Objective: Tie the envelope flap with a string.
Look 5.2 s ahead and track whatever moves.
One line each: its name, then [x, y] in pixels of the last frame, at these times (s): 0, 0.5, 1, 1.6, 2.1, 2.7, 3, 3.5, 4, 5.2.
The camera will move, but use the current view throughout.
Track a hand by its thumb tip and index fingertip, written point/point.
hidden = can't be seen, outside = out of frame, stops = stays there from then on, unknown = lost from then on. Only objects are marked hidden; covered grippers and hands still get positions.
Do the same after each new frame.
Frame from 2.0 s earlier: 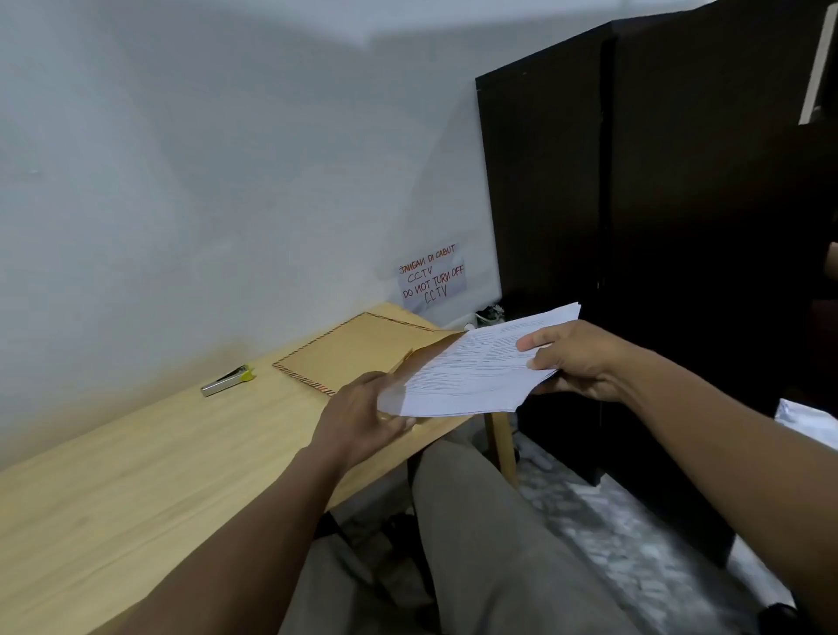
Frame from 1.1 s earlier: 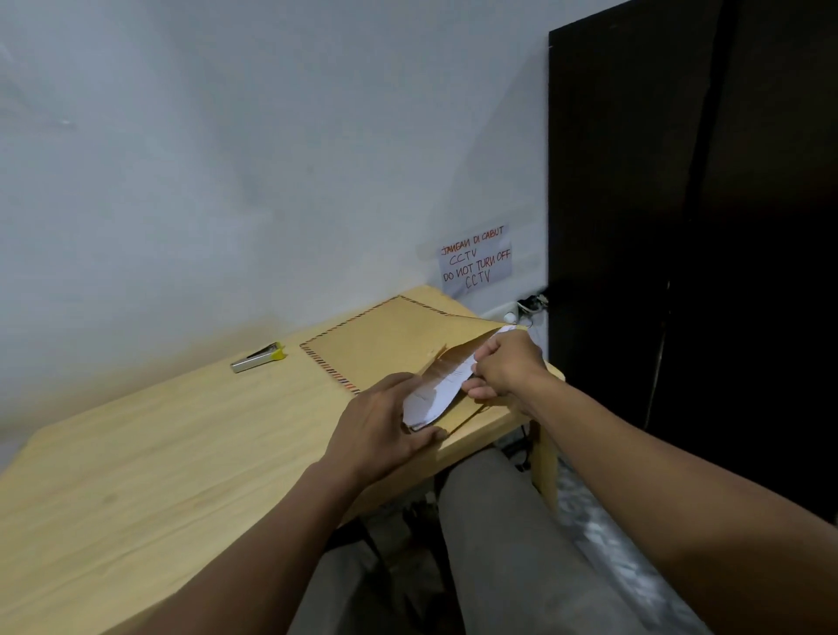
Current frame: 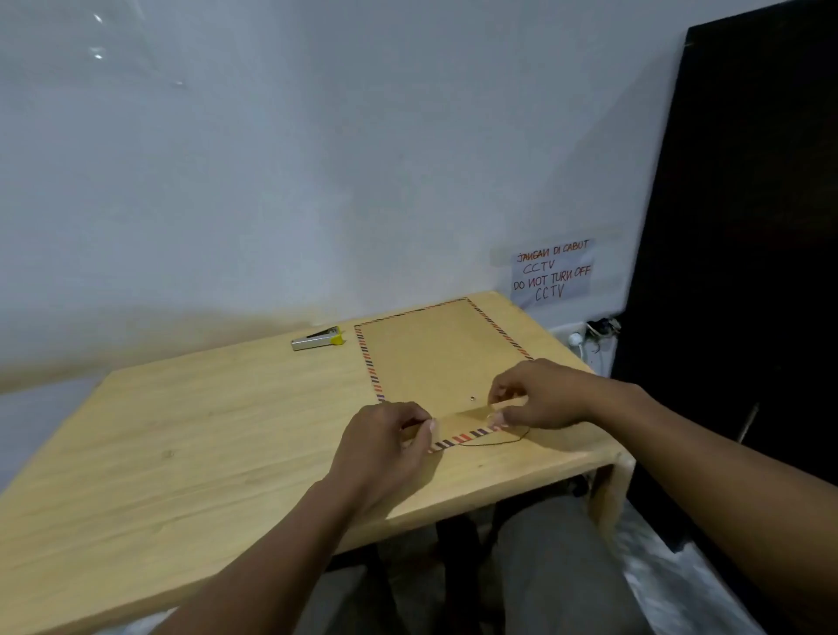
brown envelope with striped border: [439, 363] [445, 357] [525, 365] [556, 414] [495, 455] [458, 440] stops
left hand: [434, 421]/[436, 427] [420, 418]/[423, 416] [441, 422]/[442, 415] [443, 405]/[435, 391] [398, 393]/[402, 384] [377, 389]/[379, 362] [376, 388]/[378, 358] [380, 386]/[386, 357] [390, 373]/[400, 358] [408, 369]/[420, 381]
right hand: [491, 419]/[488, 405] [485, 414]/[486, 388] [465, 388]/[498, 386] [467, 401]/[477, 373] [436, 382]/[436, 365] [403, 362]/[406, 363] [415, 352]/[409, 358] [407, 356]/[413, 366] [430, 345]/[457, 368] [451, 342]/[450, 334]

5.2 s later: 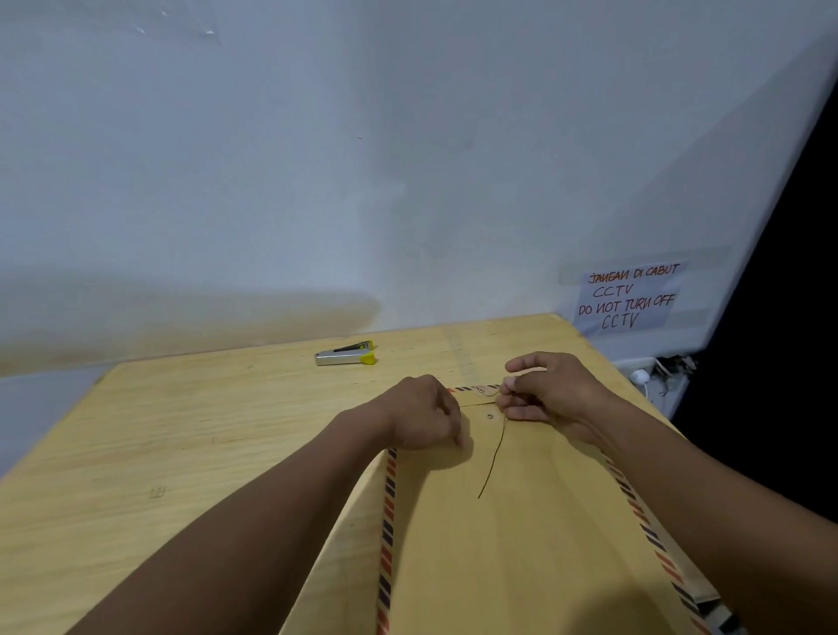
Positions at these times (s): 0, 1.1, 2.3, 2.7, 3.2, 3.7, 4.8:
brown envelope with striped border: [513, 517] [513, 526] [513, 527] [514, 522] [509, 501] [509, 491] [516, 491]
left hand: [454, 419]/[467, 435] [473, 434]/[485, 411] [469, 438]/[486, 409] [464, 431]/[470, 388] [422, 413]/[435, 403] [426, 417]/[443, 407] [442, 418]/[469, 381]
right hand: [509, 386]/[508, 375] [531, 416]/[523, 419] [518, 434]/[505, 434] [488, 436]/[480, 434] [460, 392]/[442, 409] [451, 388]/[447, 377] [487, 383]/[489, 377]

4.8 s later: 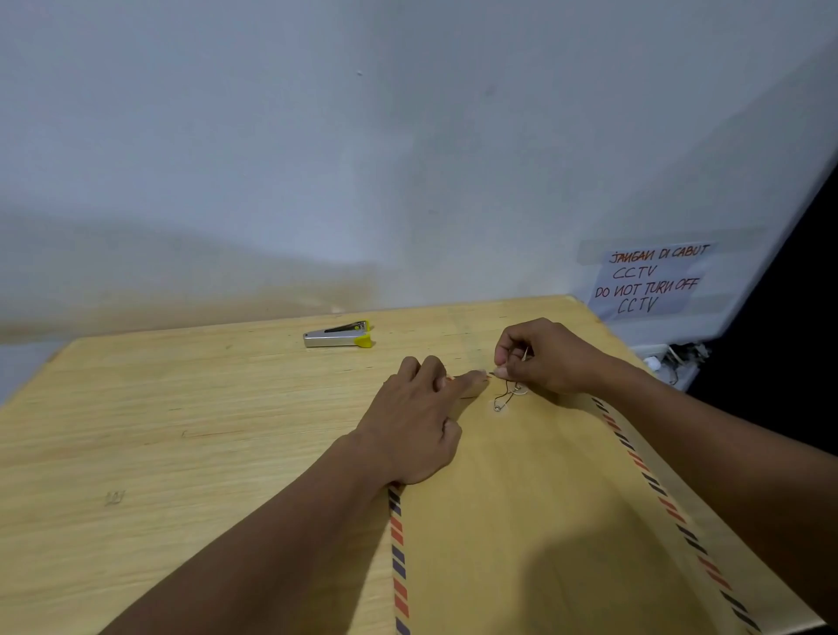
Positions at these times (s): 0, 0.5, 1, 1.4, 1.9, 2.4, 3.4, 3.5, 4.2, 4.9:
left hand: [450, 415]/[480, 371] [464, 420]/[513, 368] [462, 421]/[504, 374] [461, 414]/[477, 374] [457, 417]/[469, 374] [456, 414]/[473, 372] [473, 412]/[498, 372] [470, 410]/[497, 373] [461, 409]/[481, 366] [462, 409]/[480, 366]
right hand: [499, 374]/[501, 366] [503, 368]/[503, 361] [503, 371]/[505, 362] [497, 375]/[498, 369] [496, 367]/[496, 372] [505, 365]/[501, 371] [499, 361]/[496, 366] [503, 360]/[497, 366] [513, 361]/[509, 370] [524, 414]/[515, 420]

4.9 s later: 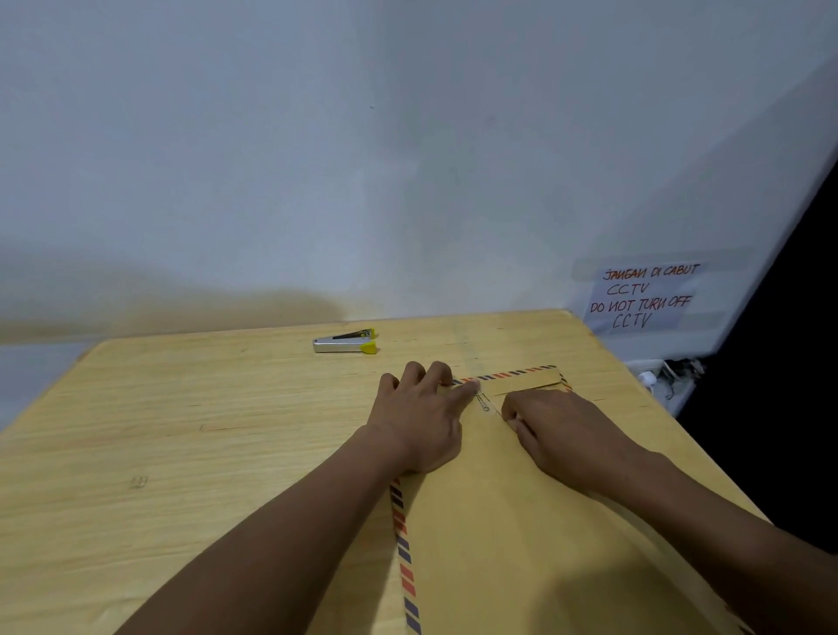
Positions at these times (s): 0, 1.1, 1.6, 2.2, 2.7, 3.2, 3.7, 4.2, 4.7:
brown envelope with striped border: [526, 500] [523, 484] [519, 481] [520, 483] [522, 489] [522, 497] stops
left hand: [458, 412]/[476, 373] [434, 405]/[436, 345] [437, 412]/[466, 372] [443, 413]/[472, 382] [442, 412]/[470, 379] [444, 411]/[470, 380] [441, 410]/[471, 381] [485, 399]/[470, 385] [487, 400]/[472, 382]
right hand: [515, 417]/[507, 424] [459, 383]/[455, 385] [466, 378]/[463, 383] [474, 380]/[475, 381] [502, 403]/[502, 412] [485, 425]/[481, 431] [510, 422]/[505, 429] [529, 411]/[528, 421] [508, 420]/[508, 431]

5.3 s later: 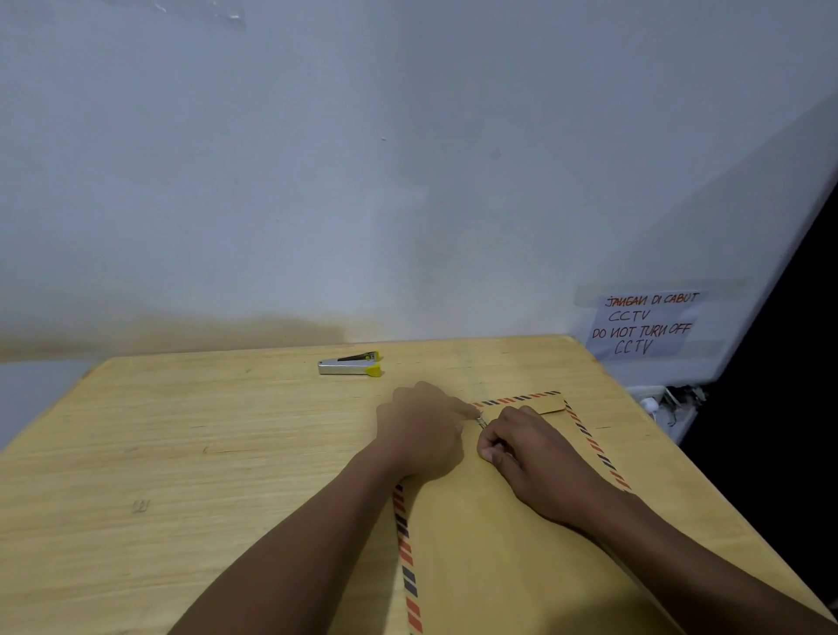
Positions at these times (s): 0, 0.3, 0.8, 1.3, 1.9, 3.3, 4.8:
brown envelope with striped border: [528, 528] [528, 522] [531, 526] [540, 552] [563, 520] [462, 492] [432, 459]
silver and yellow stapler: [351, 365] [351, 365] [351, 365] [351, 365] [351, 365] [351, 365] [291, 413]
left hand: [460, 419]/[480, 405] [445, 420]/[476, 406] [445, 423]/[465, 396] [430, 468]/[444, 454] [465, 472]/[470, 449] [363, 462]/[356, 475] [299, 440]/[301, 432]
right hand: [483, 448]/[481, 456] [471, 426]/[469, 435] [525, 408]/[518, 412] [591, 481]/[607, 468] [621, 438]/[625, 425] [459, 465]/[460, 445] [401, 434]/[422, 401]

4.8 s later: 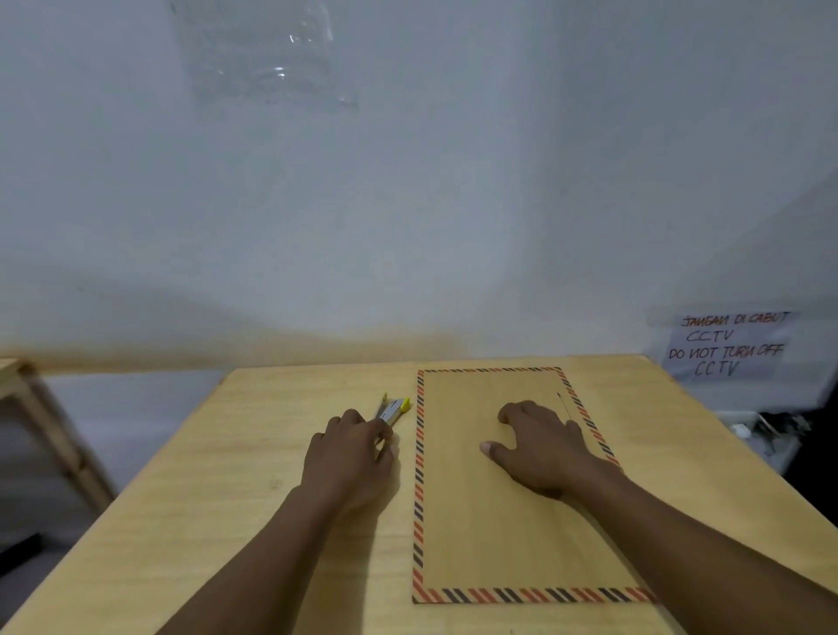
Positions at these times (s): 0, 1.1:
brown envelope with striped border: [511, 465] [484, 439]
right hand: [483, 439]/[499, 412] [461, 423]/[479, 396]

